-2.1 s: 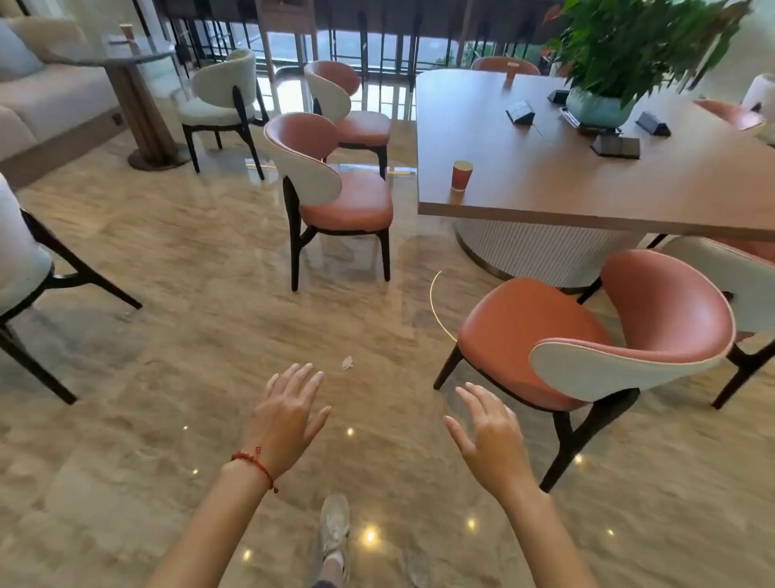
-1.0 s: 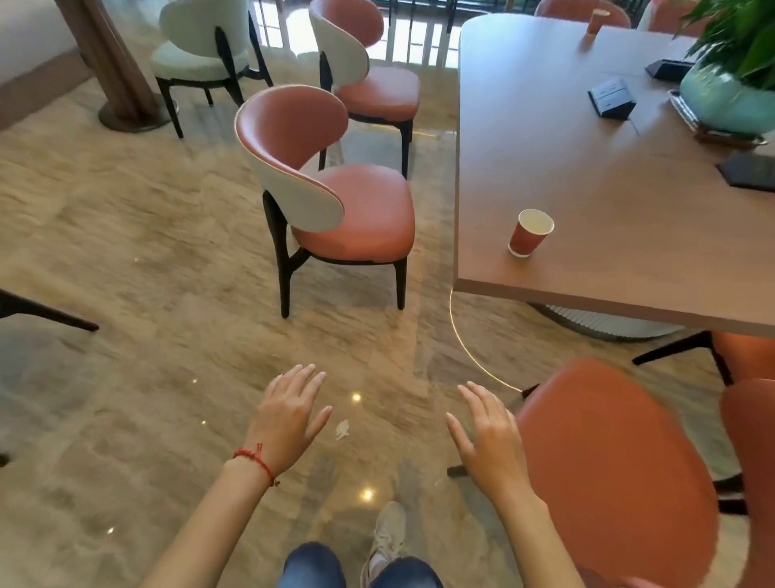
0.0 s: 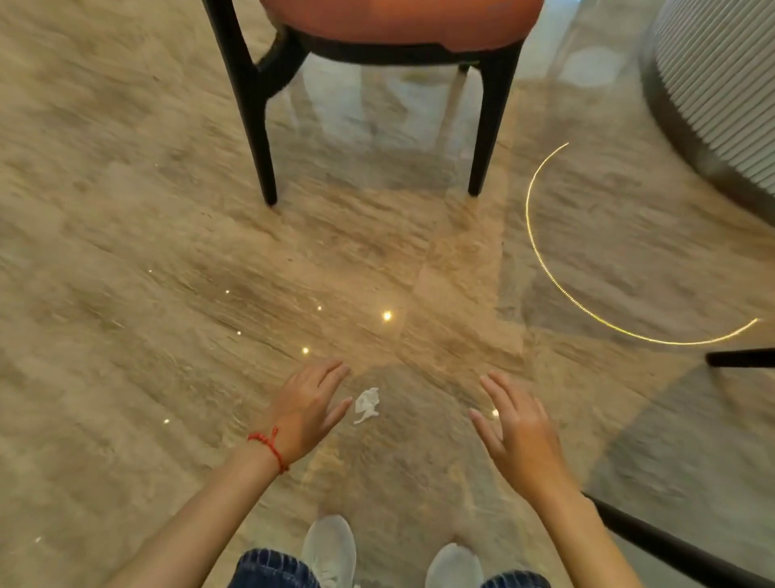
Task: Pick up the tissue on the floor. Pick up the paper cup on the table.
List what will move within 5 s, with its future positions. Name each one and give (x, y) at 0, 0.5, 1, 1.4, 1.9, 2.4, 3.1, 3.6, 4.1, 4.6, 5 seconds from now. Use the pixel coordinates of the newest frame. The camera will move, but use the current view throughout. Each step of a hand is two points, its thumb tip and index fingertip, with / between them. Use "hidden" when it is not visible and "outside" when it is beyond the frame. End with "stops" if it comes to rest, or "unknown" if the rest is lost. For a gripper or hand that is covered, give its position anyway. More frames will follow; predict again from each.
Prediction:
left hand: (358, 387)/(341, 379) (371, 407)/(362, 392) (377, 400)/(374, 396) (366, 384)/(357, 379) unknown
right hand: (469, 424)/(480, 389) (452, 420)/(458, 398) (449, 416)/(454, 393) (471, 419)/(477, 383) unknown

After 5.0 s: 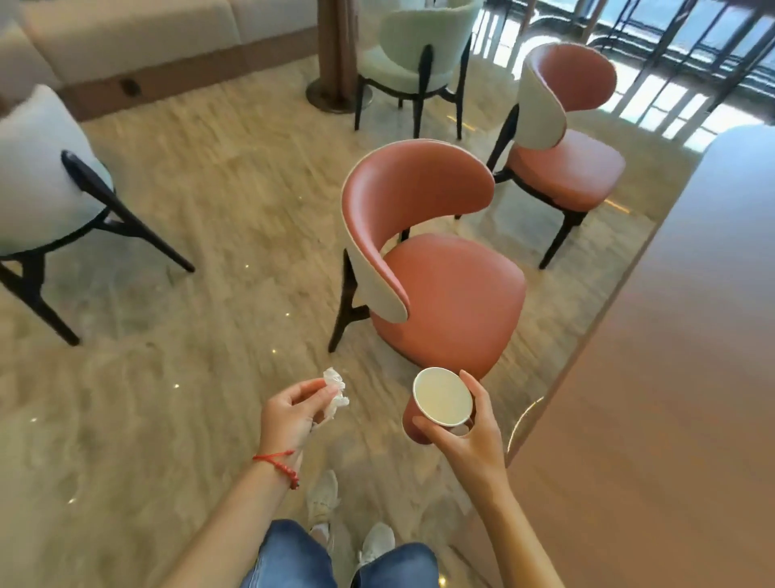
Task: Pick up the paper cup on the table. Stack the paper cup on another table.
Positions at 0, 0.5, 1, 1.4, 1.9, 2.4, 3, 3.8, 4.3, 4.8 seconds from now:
crumpled white tissue: (334, 390) (119, 438) outside outside outside outside outside outside outside outside
red paper cup: (438, 404) (236, 402) outside outside outside outside outside outside outside outside
left hand: (339, 386)/(333, 381) (119, 430)/(117, 429) outside outside outside outside outside outside outside outside
right hand: (412, 422)/(454, 371) (198, 441)/(225, 371) outside outside outside outside outside outside outside outside

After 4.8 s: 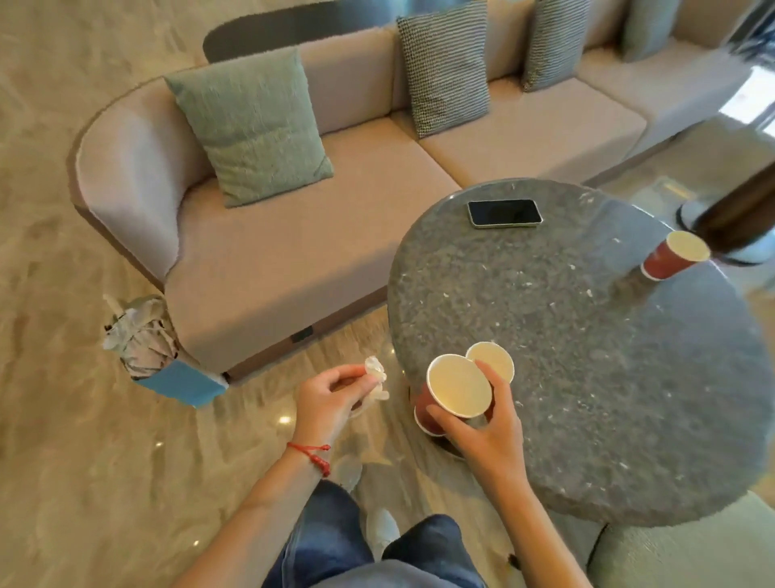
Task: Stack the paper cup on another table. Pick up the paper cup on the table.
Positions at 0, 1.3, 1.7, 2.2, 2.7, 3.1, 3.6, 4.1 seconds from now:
crumpled white tissue: (375, 378) (426, 321) (419, 320) (443, 348) (560, 537) outside outside hidden
red paper cup: (454, 392) (495, 367) (489, 373) (519, 405) outside outside hidden hidden
red paper cup: (490, 365) (490, 365) (478, 384) (503, 412) outside outside outside hidden
left hand: (379, 374)/(371, 365) (432, 320)/(430, 312) (424, 319)/(422, 312) (448, 347)/(448, 337) (570, 539)/(575, 535) outside outside unknown
right hand: (426, 412)/(472, 360) (463, 370)/(525, 356) (453, 376)/(507, 366) (478, 400)/(532, 402) outside outside unknown

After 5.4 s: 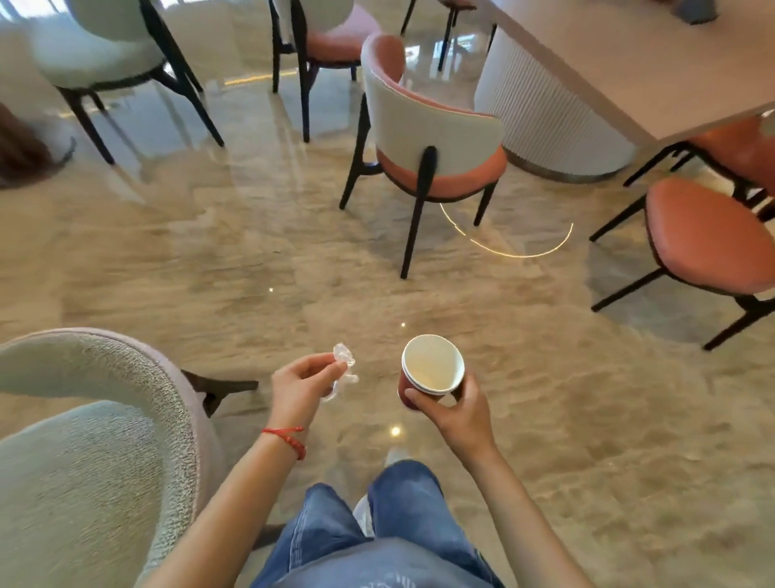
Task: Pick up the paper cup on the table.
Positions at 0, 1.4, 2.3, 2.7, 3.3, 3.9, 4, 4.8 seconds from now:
crumpled white tissue: (343, 366) (154, 93) outside outside outside outside outside outside
red paper cup: (432, 366) (214, 73) outside outside outside outside outside outside
red paper cup: (426, 382) (215, 82) (11, 76) outside outside outside outside outside
left hand: (346, 361)/(342, 355) (156, 89)/(149, 88) outside outside outside outside outside outside
right hand: (406, 397)/(435, 361) (208, 95)/(211, 67) (23, 88)/outside outside outside outside outside outside

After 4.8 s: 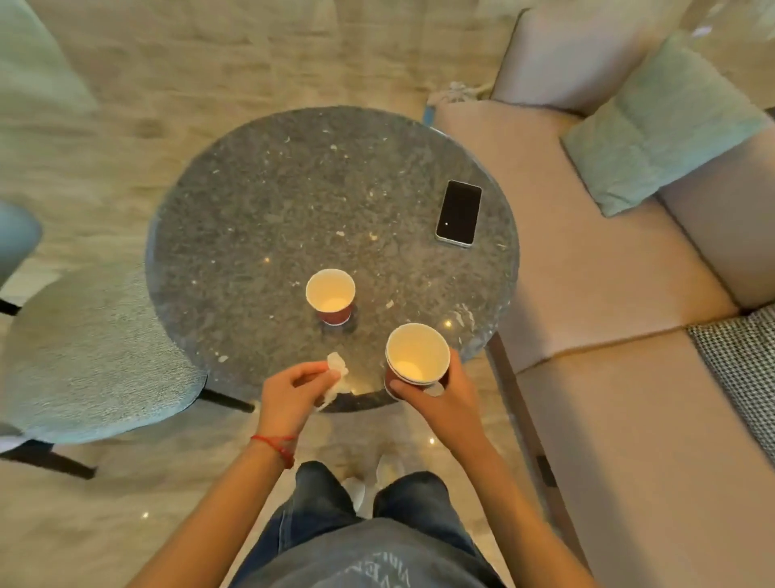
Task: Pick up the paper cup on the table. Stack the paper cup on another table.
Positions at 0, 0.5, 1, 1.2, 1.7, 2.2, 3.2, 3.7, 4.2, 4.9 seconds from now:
crumpled white tissue: (335, 373) (288, 335) (265, 316) (263, 314) (244, 320) (234, 379) outside outside hidden hidden
red paper cup: (418, 355) (365, 277) (330, 273) (331, 289) (319, 284) (289, 304) outside outside hidden hidden
red paper cup: (413, 371) (363, 293) (330, 285) (332, 300) (319, 295) (296, 315) outside outside hidden hidden
red paper cup: (331, 297) (331, 297) (331, 297) (331, 297) (318, 304) (301, 329) outside outside hidden hidden
left hand: (336, 372)/(333, 363) (288, 327)/(282, 321) (264, 310)/(258, 306) (263, 309)/(257, 305) (245, 316)/(238, 311) (230, 377)/(223, 376) outside outside unknown
right hand: (388, 384)/(421, 344) (346, 310)/(367, 267) (313, 301)/(332, 257) (316, 318)/(335, 267) (303, 316)/(319, 272) (297, 347)/(285, 300) outside outside unknown

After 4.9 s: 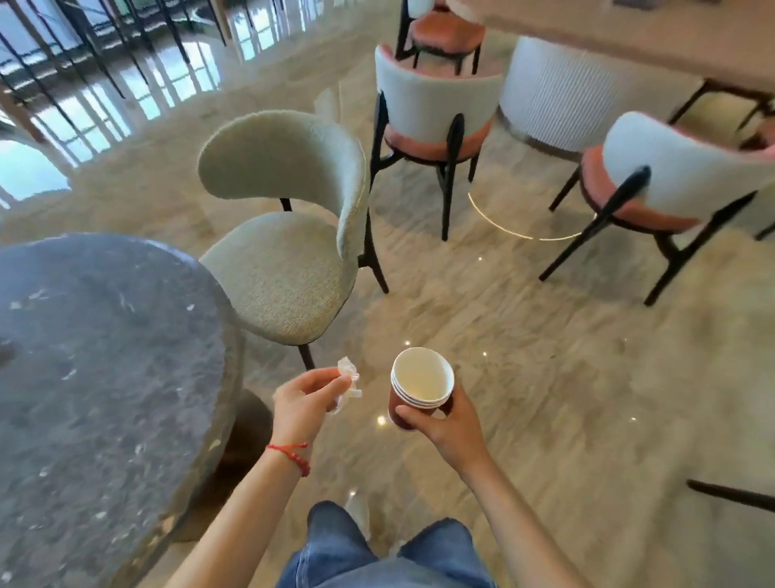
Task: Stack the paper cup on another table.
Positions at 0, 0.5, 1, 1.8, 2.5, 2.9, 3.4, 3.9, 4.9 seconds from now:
crumpled white tissue: (348, 379) (452, 311) (526, 223) (506, 97) (443, 58) (390, 50) (314, 33) (254, 11) (101, 13)
red paper cup: (423, 377) (522, 338) (595, 238) (555, 104) (469, 46) (412, 41) (343, 24) (275, 0) outside
red paper cup: (419, 392) (514, 349) (589, 247) (551, 110) (471, 52) (415, 47) (346, 29) (278, 5) (118, 1)
red paper cup: (411, 406) (506, 347) (592, 237) (552, 96) (477, 41) (420, 37) (347, 20) outside outside
left hand: (348, 375)/(346, 370) (453, 307)/(451, 305) (526, 224)/(527, 219) (506, 97)/(506, 94) (442, 56)/(440, 54) (388, 49)/(387, 45) (313, 31)/(311, 29) (253, 10)/(250, 9) (101, 14)/(97, 10)
right hand: (397, 414)/(420, 370) (490, 351)/(515, 336) (569, 252)/(591, 237) (538, 115)/(551, 106) (468, 61)/(467, 46) (415, 54)/(408, 42) (345, 38)/(341, 26) (279, 13)/(273, 1) (125, 5)/(111, 3)

